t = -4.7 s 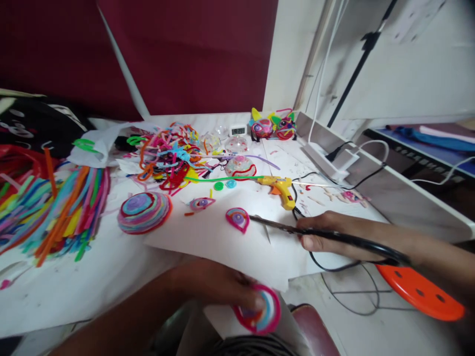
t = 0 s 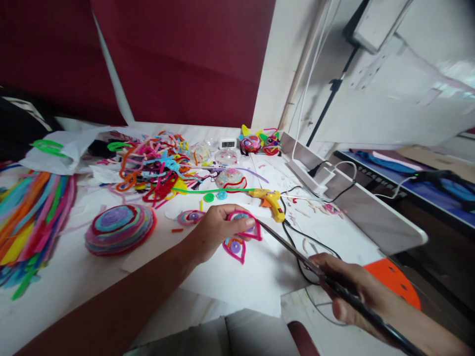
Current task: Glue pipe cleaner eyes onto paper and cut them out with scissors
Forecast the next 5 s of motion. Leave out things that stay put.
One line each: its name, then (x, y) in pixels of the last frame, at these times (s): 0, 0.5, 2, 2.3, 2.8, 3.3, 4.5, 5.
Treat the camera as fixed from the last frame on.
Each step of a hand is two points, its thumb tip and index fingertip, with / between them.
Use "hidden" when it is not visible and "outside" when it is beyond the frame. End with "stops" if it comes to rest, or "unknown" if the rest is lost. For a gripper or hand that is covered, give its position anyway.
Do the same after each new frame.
black-handled scissors: (325, 278) (327, 277) (325, 277) (321, 273) (314, 265) (318, 265) (353, 244) (334, 229)
pink pipe cleaner eye: (244, 224) (245, 222) (248, 228) (247, 228) (244, 226) (245, 227) (240, 216) (239, 215)
left hand: (259, 224)/(253, 221) (257, 224)/(251, 219) (261, 229)/(255, 226) (263, 228)/(254, 228) (260, 224)/(252, 226) (261, 228)/(253, 229) (245, 205)/(238, 208) (237, 203)/(240, 206)
right hand: (333, 308)/(308, 272) (333, 310)/(314, 280) (325, 301)/(306, 274) (313, 293)/(304, 274) (300, 280)/(298, 268) (302, 277)/(302, 265) (348, 251)/(349, 236) (341, 237)/(328, 224)

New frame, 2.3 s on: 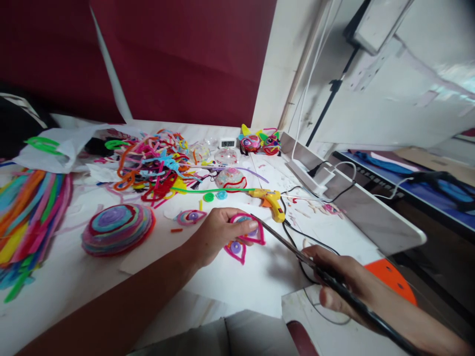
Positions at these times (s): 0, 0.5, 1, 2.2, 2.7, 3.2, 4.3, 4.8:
black-handled scissors: (323, 274) (316, 266) (319, 266) (353, 244) (334, 229) (328, 226) hidden (328, 227)
pink pipe cleaner eye: (248, 228) (245, 226) (246, 227) (240, 216) (239, 215) (245, 210) (244, 218) (237, 211)
left hand: (264, 228)/(255, 228) (261, 224)/(253, 226) (262, 228)/(253, 229) (245, 205)/(238, 208) (237, 203)/(240, 206) (242, 205)/(247, 197) (254, 232)/(249, 212) (249, 221)/(241, 198)
right hand: (316, 293)/(305, 274) (301, 280)/(299, 268) (304, 278)/(303, 265) (347, 251)/(348, 236) (341, 237)/(327, 224) (305, 229)/(298, 219) (247, 212)/(262, 220) (335, 229)/(333, 232)

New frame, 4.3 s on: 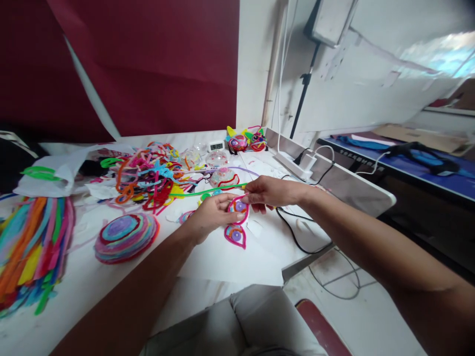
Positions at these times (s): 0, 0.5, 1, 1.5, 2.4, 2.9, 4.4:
black-handled scissors: hidden (315, 205) (319, 209) (341, 208) (299, 255) (299, 259) (294, 258)
left hand: (248, 217)/(243, 203) (243, 210)/(234, 193) (248, 210)/(237, 198) (240, 201)/(236, 201) (241, 189)/(234, 196) (251, 194)/(244, 201) (252, 197)/(245, 206)
right hand: (239, 202)/(253, 207) (320, 206)/(320, 209) (340, 220)/(334, 211) (361, 225)/(360, 207) (292, 269)/(292, 247) (308, 288)/(291, 252) (305, 269)/(283, 265)

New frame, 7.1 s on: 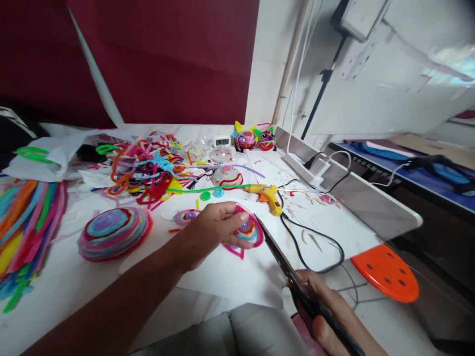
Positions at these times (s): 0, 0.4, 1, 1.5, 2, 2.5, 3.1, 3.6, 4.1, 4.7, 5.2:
black-handled scissors: (300, 289) (298, 291) (298, 290) (298, 294) (305, 309) (316, 291) (346, 226) (318, 208) (333, 222) stops
pink pipe cleaner eye: (248, 228) (247, 231) (247, 235) (246, 237) (246, 243) (244, 241) (242, 226) (248, 228) (248, 231) (233, 207) (228, 198)
left hand: (260, 217)/(251, 225) (263, 219)/(253, 227) (261, 224)/(250, 233) (261, 226)/(249, 234) (263, 233)/(253, 241) (259, 230)/(250, 237) (253, 217)/(245, 221) (257, 220)/(249, 224) (256, 222)/(251, 227) (234, 199)/(231, 200) (225, 195)/(223, 193)
right hand: (314, 330)/(289, 289) (309, 319)/(290, 296) (311, 315)/(292, 295) (305, 328)/(292, 313) (311, 341)/(295, 309) (320, 319)/(306, 286) (349, 233)/(339, 220) (312, 213)/(301, 201) (257, 220)/(249, 225) (277, 217)/(256, 213) unknown

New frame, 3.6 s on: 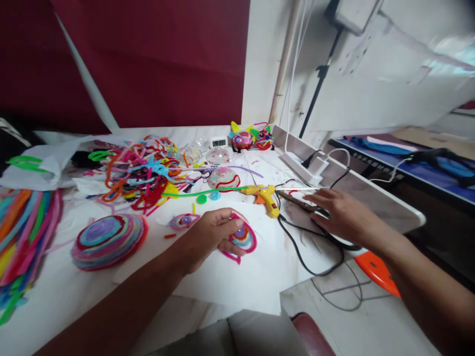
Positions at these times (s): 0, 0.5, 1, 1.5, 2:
black-handled scissors: (315, 210) (328, 226) (328, 226) (328, 226) hidden
pink pipe cleaner eye: (242, 233) (242, 236) (228, 212) (222, 202) (226, 203)
left hand: (250, 225)/(244, 229) (250, 227)/(245, 232) (228, 204)/(225, 205) (220, 199)/(217, 197) (224, 200)/(219, 197)
right hand: (310, 215)/(298, 202) (251, 225)/(244, 230) (270, 222)/(248, 219) unknown

